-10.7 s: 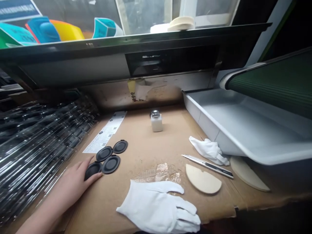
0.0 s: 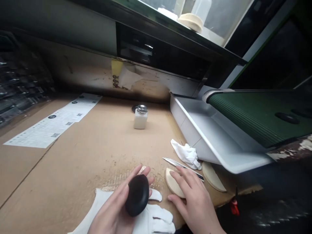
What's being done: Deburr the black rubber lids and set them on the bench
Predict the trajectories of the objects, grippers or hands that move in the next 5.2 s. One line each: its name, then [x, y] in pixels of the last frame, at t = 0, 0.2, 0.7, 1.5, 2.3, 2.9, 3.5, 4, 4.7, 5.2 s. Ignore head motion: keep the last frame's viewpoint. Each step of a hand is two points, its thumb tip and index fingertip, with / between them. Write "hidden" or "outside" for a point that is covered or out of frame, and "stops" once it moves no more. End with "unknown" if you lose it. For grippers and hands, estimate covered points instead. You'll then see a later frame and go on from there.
black rubber lid: [137, 195] [133, 193] [131, 190] [132, 191] [133, 193] [133, 192] [132, 190] [132, 192] [132, 194] [127, 196]
half-round cream sponge pad: [175, 183] [181, 179] [143, 180] [177, 177] [143, 182] [163, 196] [137, 210] [153, 200] [156, 181] [129, 177]
left hand: [128, 181]/[139, 168] [126, 180]/[137, 168] [121, 177]/[135, 171] [121, 176]/[136, 172] [124, 178]/[139, 173] [123, 177]/[137, 173] [122, 179]/[136, 174] [123, 178]/[136, 174] [118, 177]/[137, 173] [121, 179]/[136, 172]
right hand: [171, 194]/[172, 175] [180, 183]/[174, 171] [148, 185]/[139, 179] [175, 177]/[173, 168] [150, 193]/[141, 183] [167, 197]/[161, 189] [144, 212]/[137, 211] [159, 200]/[150, 198] [154, 182]/[154, 171] [130, 185]/[128, 175]

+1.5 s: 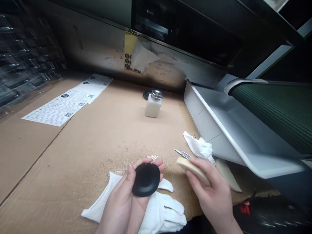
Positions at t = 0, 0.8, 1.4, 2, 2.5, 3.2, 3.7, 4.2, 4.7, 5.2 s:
black rubber lid: [146, 179] [147, 181] [147, 181] [146, 178] [146, 180] [146, 182] [141, 183] [142, 185] [141, 186] [146, 181]
half-round cream sponge pad: [193, 171] [158, 172] [179, 189] [152, 199] [167, 191] [173, 174] [144, 165] [149, 175] [143, 167] [167, 185]
right hand: [191, 171]/[191, 162] [165, 184]/[157, 173] [183, 191]/[178, 182] [159, 203]/[151, 200] [174, 192]/[165, 189] [171, 174]/[172, 163] [145, 173]/[142, 163] [155, 182]/[149, 173] [147, 183]/[141, 172] [168, 186]/[164, 178]

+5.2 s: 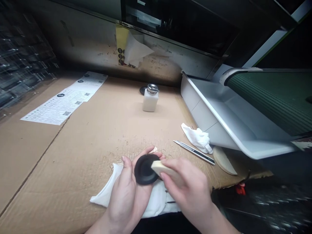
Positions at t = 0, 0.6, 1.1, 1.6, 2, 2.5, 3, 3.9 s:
black rubber lid: [146, 169] [148, 167] [148, 164] [142, 175] [148, 170] stops
half-round cream sponge pad: [166, 171] [143, 177] [137, 173] [139, 157] [175, 173] [148, 180] [154, 176] [186, 157]
left hand: [129, 153]/[152, 148] [129, 155]/[153, 152] [128, 154]/[154, 152] [130, 155]/[152, 153] [129, 153]/[152, 150] [131, 155]/[155, 154] [135, 158]/[156, 154] [135, 153]/[152, 150]
right hand: [167, 171]/[163, 165] [149, 183]/[144, 173] [146, 177]/[138, 168] [146, 169]/[140, 161] [177, 174]/[172, 168] [159, 186]/[151, 180] [161, 185]/[154, 175] [192, 159]/[186, 153]

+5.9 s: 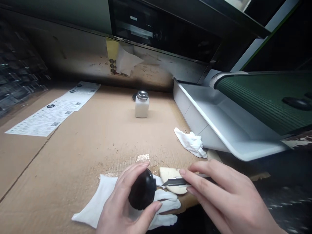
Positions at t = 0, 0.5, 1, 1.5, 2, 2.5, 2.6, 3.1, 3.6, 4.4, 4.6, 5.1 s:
black rubber lid: [142, 189] [138, 188] [137, 189] [130, 186] [137, 183] [139, 182] [137, 181] [137, 177] [139, 180] [140, 181] [141, 182] [141, 185]
silver and black utility knife: [184, 181] [173, 177] [175, 178] [178, 157] stops
crumpled white cloth: [191, 142] [191, 142] [191, 142] [191, 142] [191, 142] [191, 142] [184, 136] [179, 128] [150, 98] [134, 160] [134, 163] [148, 157]
left hand: [159, 196]/[146, 166] [154, 193]/[144, 167] [152, 192]/[145, 168] [112, 180]/[129, 165] [123, 171]/[140, 166] [123, 170]/[140, 167] [123, 167]/[139, 163] [124, 165]/[129, 154] [126, 176]/[126, 156] [123, 168]/[133, 163] [124, 167]/[131, 164] [127, 169]/[138, 157]
right hand: [198, 184]/[184, 175] [183, 183]/[174, 178] [181, 185]/[173, 182] [181, 159]/[176, 157] [179, 159]/[175, 155] [180, 157]/[175, 153] [180, 148]/[176, 143] [172, 111]/[171, 114] [145, 94]/[143, 94] [138, 156]/[137, 160] [135, 162]/[134, 166] [152, 158]/[154, 162]

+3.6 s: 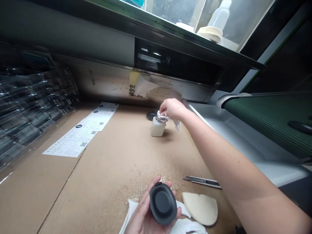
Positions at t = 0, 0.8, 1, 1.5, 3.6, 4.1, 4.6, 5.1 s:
black rubber lid: [163, 203] [164, 205] [165, 207] [164, 210] [102, 164] [94, 174] stops
black rubber lid: [299, 127] [299, 127] [299, 127] [299, 127] [292, 116] [187, 205] [167, 198] [166, 198]
crumpled white cloth: [169, 118] [165, 183] [164, 186] [174, 179] [310, 110] [190, 184] [190, 146] [202, 156]
left hand: [157, 199]/[156, 178] [155, 191]/[166, 186] [157, 190]/[166, 188] [159, 192]/[166, 179] [133, 163]/[135, 159] [194, 188]/[212, 204] [164, 185]/[173, 180] [159, 187]/[166, 176]
right hand: [164, 115]/[162, 115] [169, 179]/[169, 183] [166, 185]/[164, 189] [179, 181]/[181, 185] [304, 113]/outside [200, 187]/[206, 197] [195, 147]/[198, 152] [199, 174]/[193, 172]

